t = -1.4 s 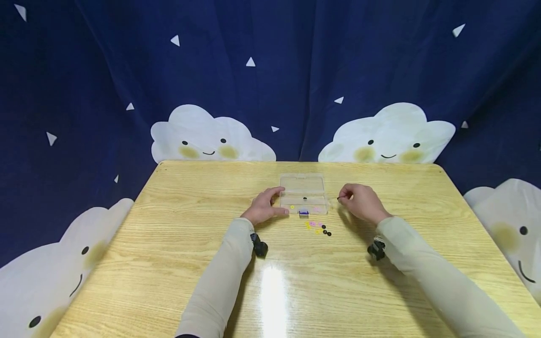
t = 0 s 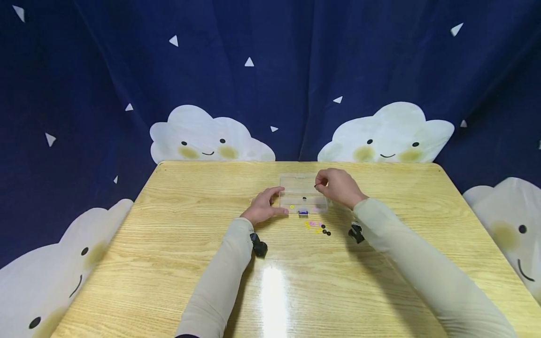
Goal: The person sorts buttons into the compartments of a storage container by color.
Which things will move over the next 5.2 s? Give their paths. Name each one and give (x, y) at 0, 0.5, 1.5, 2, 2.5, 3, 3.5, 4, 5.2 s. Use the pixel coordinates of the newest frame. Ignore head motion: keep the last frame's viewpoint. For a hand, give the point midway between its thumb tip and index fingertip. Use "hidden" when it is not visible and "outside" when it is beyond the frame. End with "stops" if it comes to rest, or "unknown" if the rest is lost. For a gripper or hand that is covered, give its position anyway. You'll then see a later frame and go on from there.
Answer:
small black button: (316, 186) (309, 188) (307, 191) (307, 193) (306, 194) (308, 195) stops
right hand: (321, 187) (314, 188) (311, 190) (312, 192) (311, 193) (314, 193) (316, 193) (314, 193) (326, 199)

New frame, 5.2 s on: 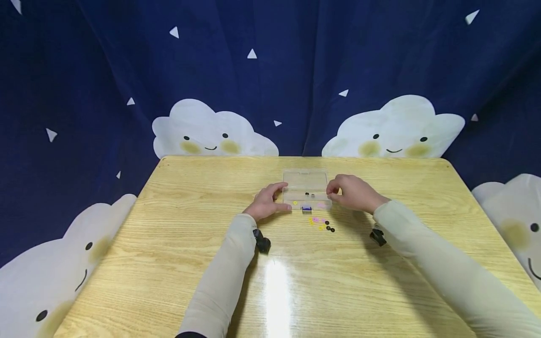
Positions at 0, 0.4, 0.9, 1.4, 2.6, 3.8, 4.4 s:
right hand: (330, 196) (338, 201) (342, 215) (334, 224) (320, 228) stops

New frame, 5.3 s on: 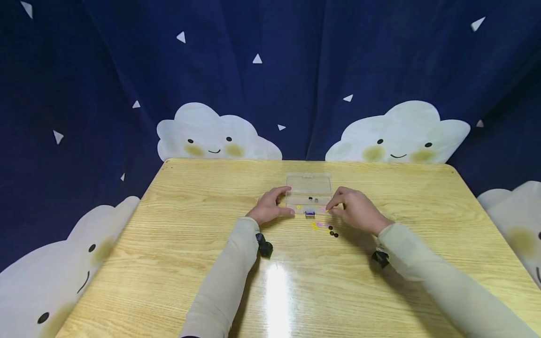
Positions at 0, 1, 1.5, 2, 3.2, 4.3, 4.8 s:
small yellow button: (328, 210) (327, 193) (323, 192) (314, 195) (298, 204) stops
right hand: (330, 211) (329, 193) (324, 192) (316, 195) (300, 202) (301, 201) (317, 199)

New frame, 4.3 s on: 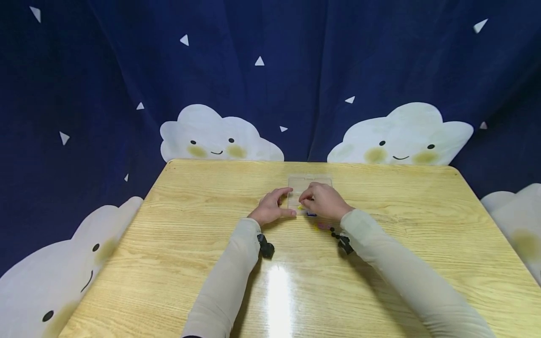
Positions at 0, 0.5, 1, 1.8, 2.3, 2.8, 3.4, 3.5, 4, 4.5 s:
right hand: (303, 202) (318, 200) (339, 213) (332, 226) (331, 227) (331, 227) (331, 227) (330, 226) (336, 226) (335, 228)

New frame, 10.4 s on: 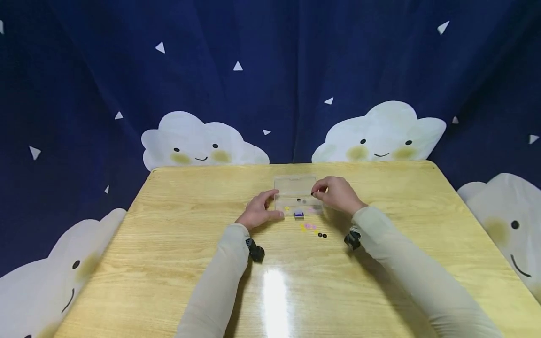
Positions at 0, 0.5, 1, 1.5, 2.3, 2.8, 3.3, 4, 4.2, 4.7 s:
small black button: (312, 194) (306, 195) (302, 197) (303, 197) hidden hidden (301, 201) stops
right hand: (316, 195) (309, 196) (306, 197) (308, 196) (307, 197) (310, 212) (312, 225) stops

